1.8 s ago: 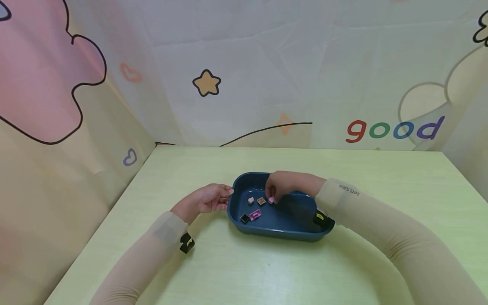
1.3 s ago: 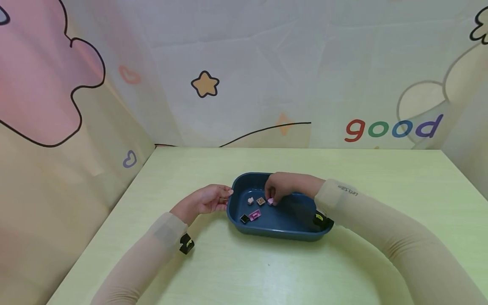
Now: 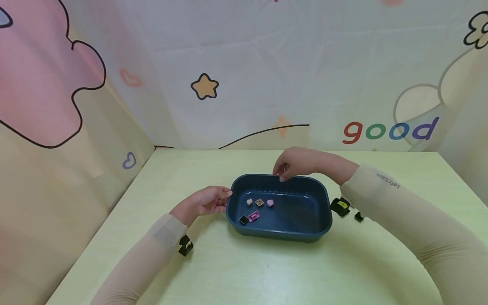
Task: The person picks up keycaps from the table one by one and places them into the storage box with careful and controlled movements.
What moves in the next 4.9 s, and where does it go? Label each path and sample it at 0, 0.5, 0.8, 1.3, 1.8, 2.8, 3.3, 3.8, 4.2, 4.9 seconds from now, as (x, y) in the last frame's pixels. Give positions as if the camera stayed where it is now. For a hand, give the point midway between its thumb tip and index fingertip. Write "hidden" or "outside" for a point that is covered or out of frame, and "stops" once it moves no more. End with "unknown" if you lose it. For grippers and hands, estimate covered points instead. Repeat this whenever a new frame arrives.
green keycap: hidden (368, 204) (368, 204) (368, 204) (368, 204) (368, 204) (369, 205) (369, 203) (373, 194) (368, 175)
right hand: (278, 176) (306, 170) (326, 171) (352, 180) (365, 191) (365, 201) (364, 202) (365, 201) (369, 193) (364, 175)

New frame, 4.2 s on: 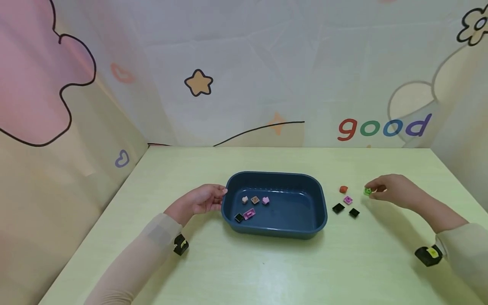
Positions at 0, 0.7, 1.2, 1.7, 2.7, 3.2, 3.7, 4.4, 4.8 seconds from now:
green keycap: (368, 191) (363, 171) (347, 161) (321, 156) (274, 164) (261, 186) (255, 198) (256, 208) (257, 212)
right hand: (364, 189) (358, 172) (342, 163) (320, 158) (274, 165) (262, 184) (257, 195) (257, 204) (258, 207)

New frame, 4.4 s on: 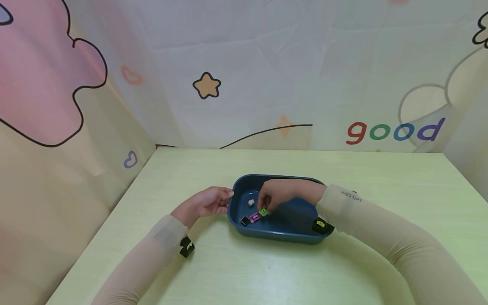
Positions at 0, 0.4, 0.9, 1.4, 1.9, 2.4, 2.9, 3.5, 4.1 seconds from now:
right hand: (264, 208) (265, 211) (264, 214) (264, 214) (264, 212) (266, 204) (277, 190) (294, 182) (316, 179)

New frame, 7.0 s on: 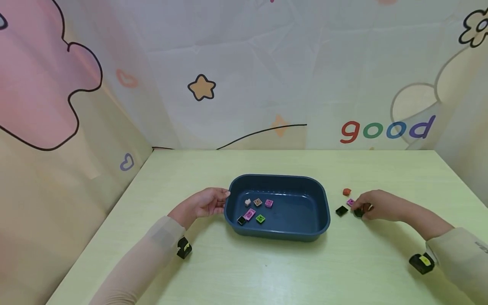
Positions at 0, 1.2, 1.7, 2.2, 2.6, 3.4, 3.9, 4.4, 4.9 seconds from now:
black keycap: (358, 213) (361, 192) (356, 182) (345, 173) (331, 169) (302, 173) (282, 182) (269, 194) (265, 201)
right hand: (353, 211) (353, 192) (348, 183) (340, 175) (326, 172) (299, 174) (281, 182) (269, 193) (264, 199)

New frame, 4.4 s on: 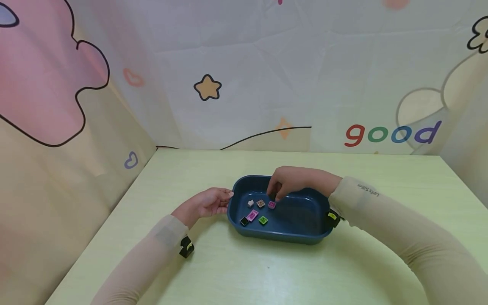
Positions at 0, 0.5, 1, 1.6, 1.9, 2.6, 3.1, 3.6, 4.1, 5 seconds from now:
black keycap: (272, 196) (268, 203) (265, 205) (265, 207) (264, 208) (265, 210) stops
right hand: (272, 195) (267, 200) (265, 202) (265, 205) (264, 206) (265, 206) (265, 205) (269, 195) (281, 179) (330, 173)

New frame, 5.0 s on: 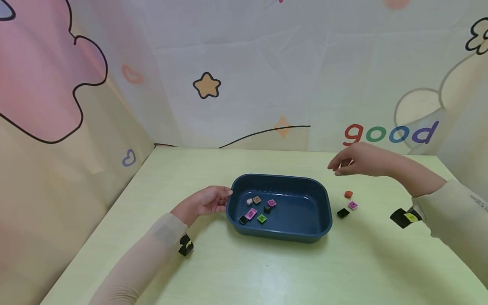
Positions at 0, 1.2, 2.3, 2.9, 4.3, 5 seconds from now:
pink keycap: (352, 206) (352, 206) (353, 205) (353, 204) (344, 182) (319, 173)
right hand: (328, 172) (349, 199) (347, 202) (347, 203) (338, 182) (313, 174)

